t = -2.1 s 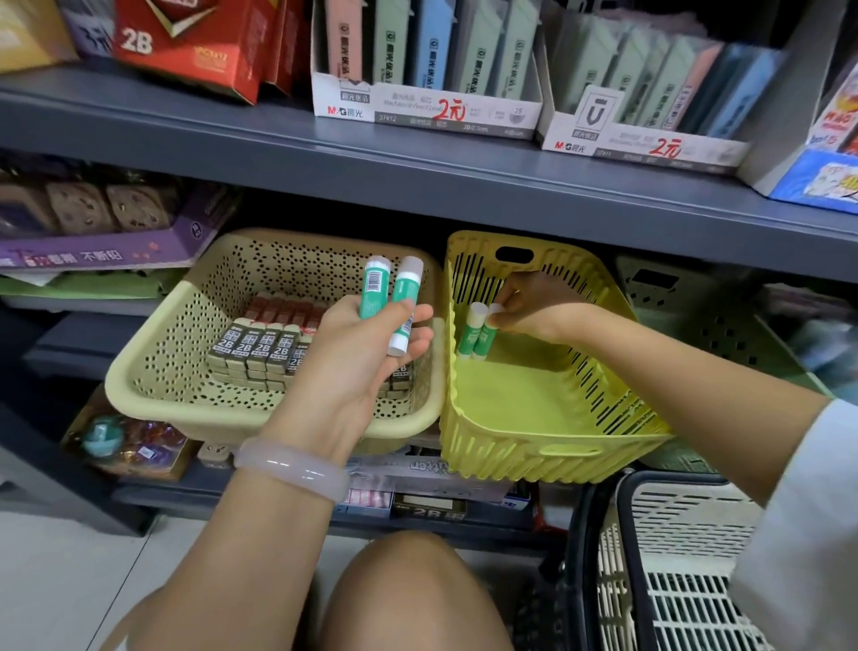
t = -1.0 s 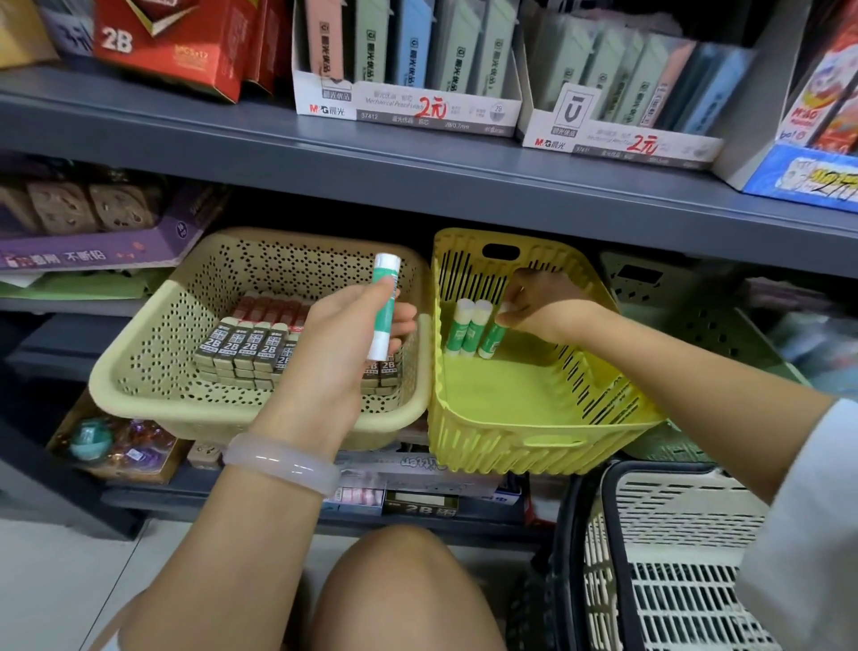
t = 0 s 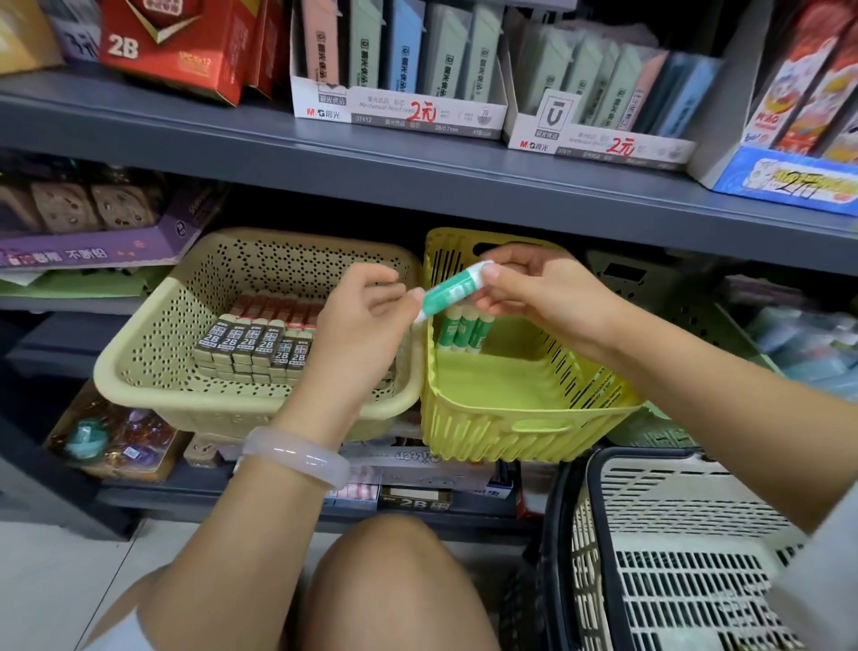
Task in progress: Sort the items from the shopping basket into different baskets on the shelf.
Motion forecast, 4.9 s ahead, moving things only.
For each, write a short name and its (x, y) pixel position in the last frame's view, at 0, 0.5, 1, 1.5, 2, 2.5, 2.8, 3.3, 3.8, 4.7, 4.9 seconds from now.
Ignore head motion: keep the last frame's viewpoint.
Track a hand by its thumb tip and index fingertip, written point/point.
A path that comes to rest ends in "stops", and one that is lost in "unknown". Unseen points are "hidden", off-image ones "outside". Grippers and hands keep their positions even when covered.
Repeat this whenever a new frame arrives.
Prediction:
green and white glue stick: (452, 291) (499, 334) (498, 328) stops
green and white glue stick: hidden hidden hidden hidden hidden hidden hidden (748, 562) (570, 434) (458, 340) (436, 329)
green and white glue stick: hidden hidden hidden hidden hidden hidden hidden (712, 567) (531, 434) (432, 366) (410, 349)
green and white glue stick: hidden hidden hidden hidden hidden hidden hidden (673, 519) (504, 374) (406, 320) (379, 308)
left hand: (415, 287)/(401, 276) (415, 303)/(417, 280) (428, 315)/(433, 286) (673, 533)/(674, 485) (655, 613)/(659, 580) (636, 602)/(646, 578) (634, 595)/(644, 574) (692, 552)/(644, 455) (584, 430)/(593, 382) (467, 323)/(463, 315) (437, 315)/(430, 307)
right hand: (476, 274)/(469, 271) (499, 313)/(508, 315) (512, 309)/(511, 285) (649, 587)/(633, 580) outside outside outside (670, 505)/(677, 474) (514, 338)/(522, 348) (479, 286)/(472, 287) (488, 269)/(480, 278)

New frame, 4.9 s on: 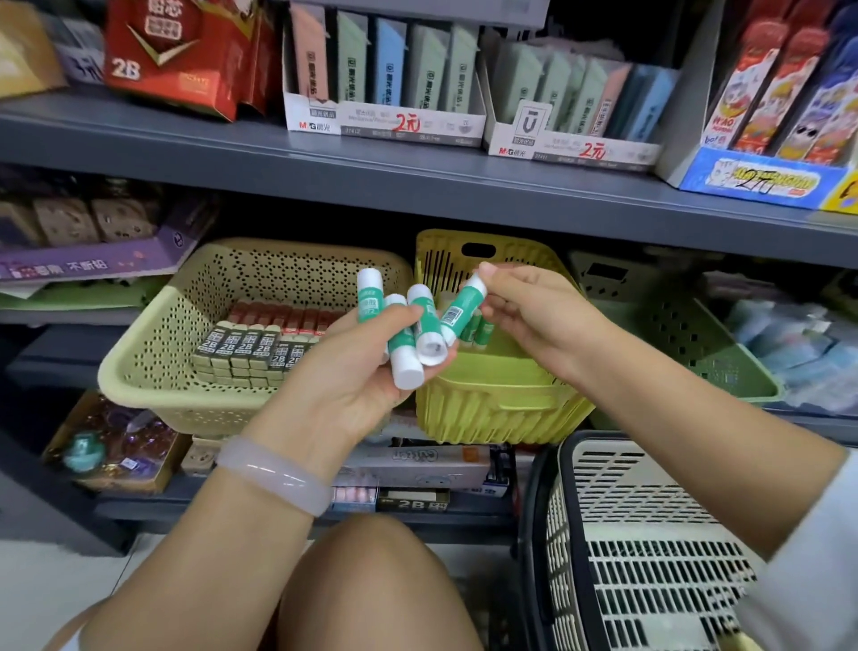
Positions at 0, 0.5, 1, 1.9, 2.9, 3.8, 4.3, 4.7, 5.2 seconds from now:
green and white glue stick: (460, 310) (509, 337) (501, 328) stops
green and white glue stick: (426, 323) (409, 318) (407, 318) (458, 334) (443, 328) stops
green and white glue stick: (402, 344) (386, 336) (385, 335) (372, 320) (411, 296) (457, 330) stops
green and white glue stick: (371, 306) (354, 303) (353, 302) (343, 296) (343, 308) (388, 307) (413, 310) (473, 295) (473, 332)
left hand: (427, 310)/(420, 304) (409, 307)/(403, 293) (408, 308)/(401, 291) (382, 288)/(389, 291) (381, 292)/(383, 302) (403, 316)/(394, 302) (423, 321)/(417, 302) (414, 317)/(402, 278) (407, 321)/(397, 289)
right hand: (473, 268)/(467, 277) (512, 313)/(516, 307) (499, 305)/(504, 269) (448, 306)/(459, 303) (439, 288)/(432, 283) (460, 297)/(470, 293) (427, 286)/(419, 288) (497, 266)/(492, 264) (476, 307)/(478, 312)

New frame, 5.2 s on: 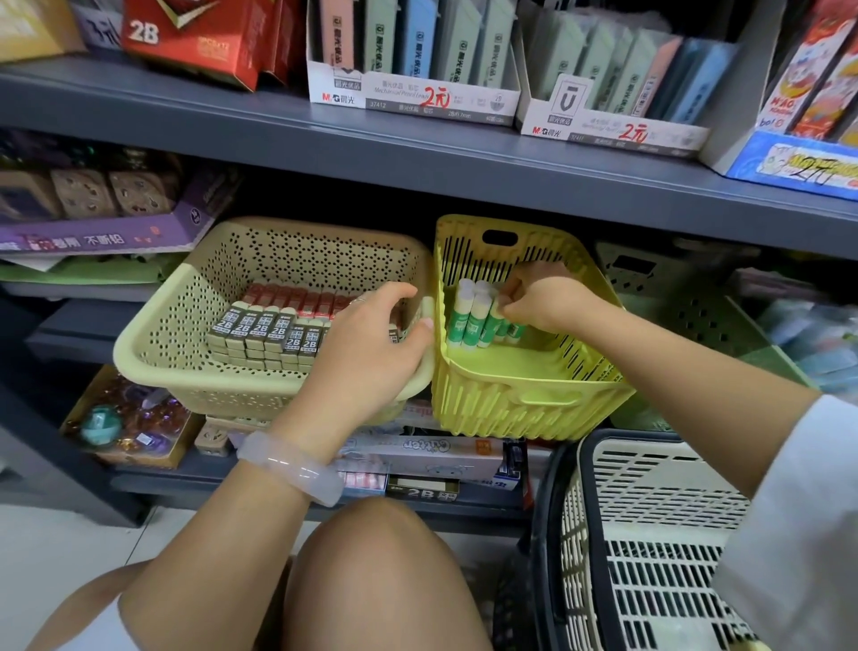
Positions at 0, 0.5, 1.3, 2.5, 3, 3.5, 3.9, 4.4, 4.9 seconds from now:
yellow toast-shaped eraser: hidden outside outside hidden (722, 529) (680, 466) (695, 384) (706, 354) (763, 365)
yellow toast-shaped eraser: hidden outside outside hidden (723, 557) (681, 501) (690, 419) (700, 387) (754, 394)
yellow toast-shaped eraser: hidden hidden outside hidden (780, 627) (805, 643) (752, 471) (775, 424) outside
yellow toast-shaped eraser: hidden hidden outside outside outside outside (769, 516) (803, 457) outside
green plastic basket: (684, 336) (684, 336) (684, 336) (684, 336) (684, 336) (684, 336) (684, 336) (689, 345) (752, 381)
left hand: (428, 309)/(418, 274) (449, 316)/(462, 282) (680, 600)/(678, 548) (677, 582)/(661, 563) (711, 521)/(739, 523) (665, 442)/(725, 482) (681, 365)/(728, 404) (683, 340)/(742, 375) (754, 351)/(784, 390)
right hand: (497, 297)/(499, 302) (544, 313)/(537, 308) (730, 607)/(703, 587) outside/(689, 628) (716, 619)/(697, 505) (651, 625)/(635, 427) (710, 309)/(669, 348) (671, 418)/(658, 406) (716, 454)/(702, 450)

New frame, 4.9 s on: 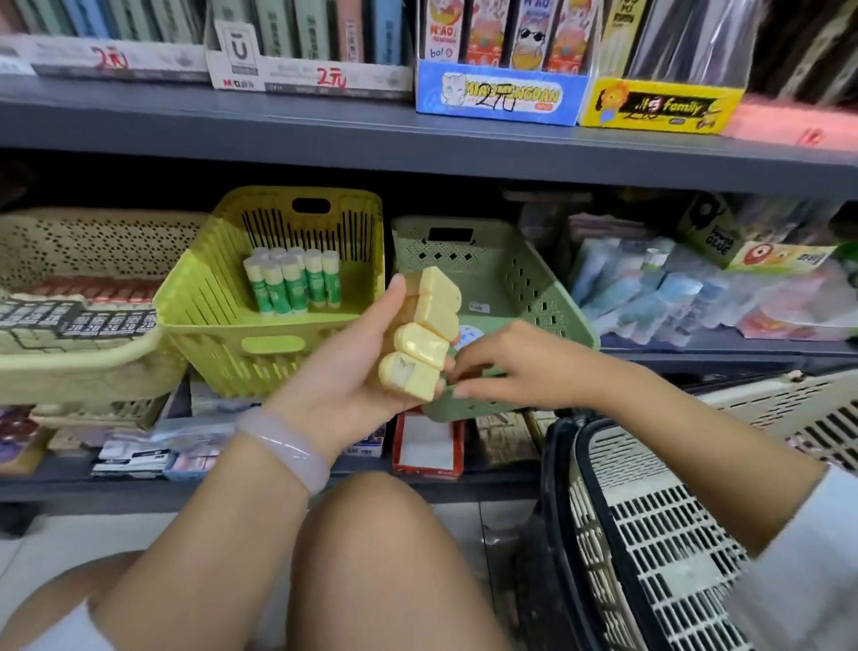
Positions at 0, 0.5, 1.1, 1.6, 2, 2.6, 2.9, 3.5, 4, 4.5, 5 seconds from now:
yellow toast-shaped eraser: (434, 289) (469, 281) (418, 301) (407, 305) stops
yellow toast-shaped eraser: (430, 318) (453, 334) (414, 349) (442, 331) (462, 318) (432, 307) (424, 306) stops
yellow toast-shaped eraser: (421, 346) (444, 363) (402, 376) (435, 366) (452, 364) (422, 362) (427, 361) (435, 345) (470, 278) (436, 302) (436, 302)
yellow toast-shaped eraser: (409, 376) (435, 392) (393, 405) (428, 397) (443, 394) (419, 391) (423, 390) (438, 379) (428, 378) (427, 380) (435, 368)
left hand: (412, 275)/(459, 311) (438, 293)/(460, 316) (393, 311)/(428, 341) (416, 302)/(457, 325) (451, 309)/(457, 303) (411, 321)/(426, 324) (410, 321)/(428, 324) (416, 306)/(438, 310) (406, 307)/(430, 312) (407, 314)/(433, 318) (408, 313)/(443, 317)
right hand: (446, 385)/(450, 385) (462, 257)/(469, 272) (432, 272)/(427, 292) (443, 325)/(431, 330) (465, 299)/(460, 315) (426, 290)/(434, 305) (432, 284)/(429, 296) (439, 353)/(416, 328) (478, 268)/(482, 278) (454, 283)/(453, 292) (433, 384)/(410, 349)

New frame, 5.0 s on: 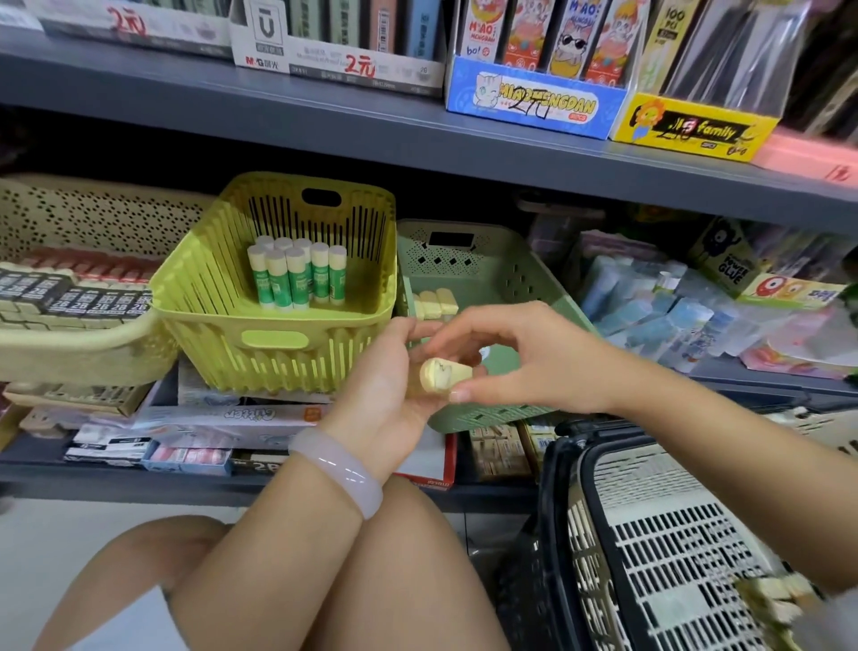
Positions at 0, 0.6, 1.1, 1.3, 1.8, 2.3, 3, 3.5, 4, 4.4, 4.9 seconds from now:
yellow toast-shaped eraser: (445, 377) (474, 293) (458, 301) (456, 308) stops
beige toast-shaped eraser: hidden hidden hidden hidden hidden (803, 636) (803, 636) (779, 605) (749, 567) (719, 529) (665, 435)
beige toast-shaped eraser with label: hidden hidden hidden hidden hidden outside outside (790, 632) (748, 588) (709, 549) (628, 445)
yellow toast-shaped eraser: hidden hidden hidden hidden hidden outside outside outside (782, 638) (746, 602) (693, 533)
beige toast-shaped eraser: hidden hidden hidden hidden hidden outside outside outside outside (760, 638) (715, 603)
left hand: (419, 316)/(455, 324) (449, 341)/(464, 321) (457, 386)/(455, 388) (432, 375)/(436, 378) (439, 379)/(427, 373) (590, 426)/(591, 419) (599, 538)/(592, 548) (607, 545)/(600, 551) (607, 541)/(600, 547) (604, 464)/(626, 485) (555, 373)/(595, 410)
right hand: (444, 394)/(422, 355) (468, 283)/(473, 285) (437, 325)/(427, 287) (432, 324)/(426, 288) (418, 315)/(421, 282) (552, 331)/(534, 314) (727, 618)/(681, 564) outside/(666, 603) outside/(663, 588) (638, 558)/(612, 449) (582, 410)/(566, 352)

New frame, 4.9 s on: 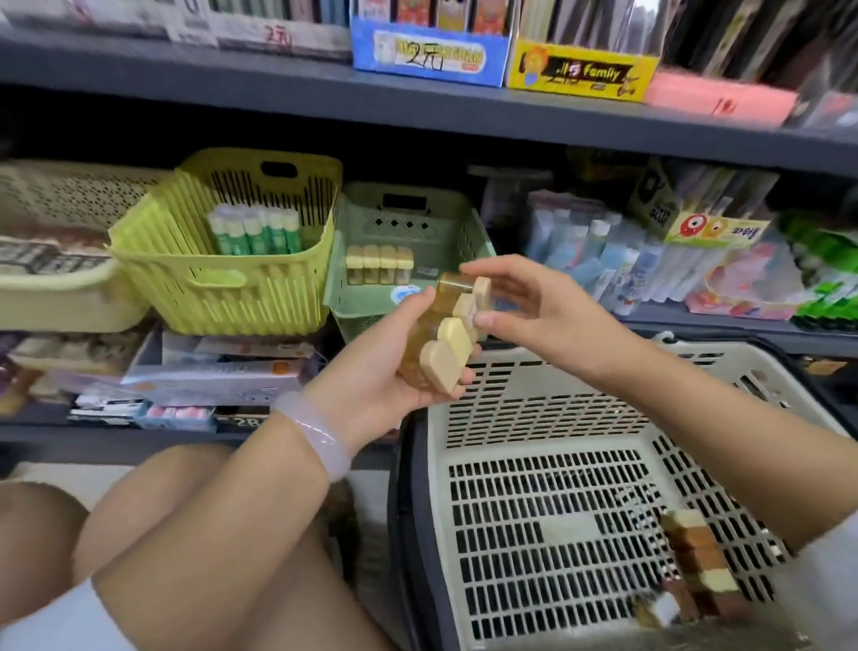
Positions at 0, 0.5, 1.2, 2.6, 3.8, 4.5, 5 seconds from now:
beige toast-shaped eraser: (469, 291) (371, 261) (303, 251) stops
beige toast-shaped eraser with label: (456, 311) (320, 261) (314, 273) (371, 279) (346, 267) stops
yellow toast-shaped eraser: (450, 338) (265, 248) (252, 267) (255, 267) (406, 251) hidden hidden
beige toast-shaped eraser: (436, 365) (235, 258) (227, 280) (229, 279) (239, 246) (237, 249) (365, 260)
left hand: (441, 285)/(478, 315) (317, 252)/(356, 283) (304, 259)/(342, 290) (311, 276)/(335, 294) (327, 290)/(348, 289) (321, 296)/(326, 293) (305, 286)/(326, 275)
right hand: (470, 318)/(456, 270) (383, 259)/(396, 263) (348, 251)/(344, 265) (376, 281)/(376, 260) (415, 251)/(428, 263) (331, 272)/(330, 279) (399, 265)/(404, 269)

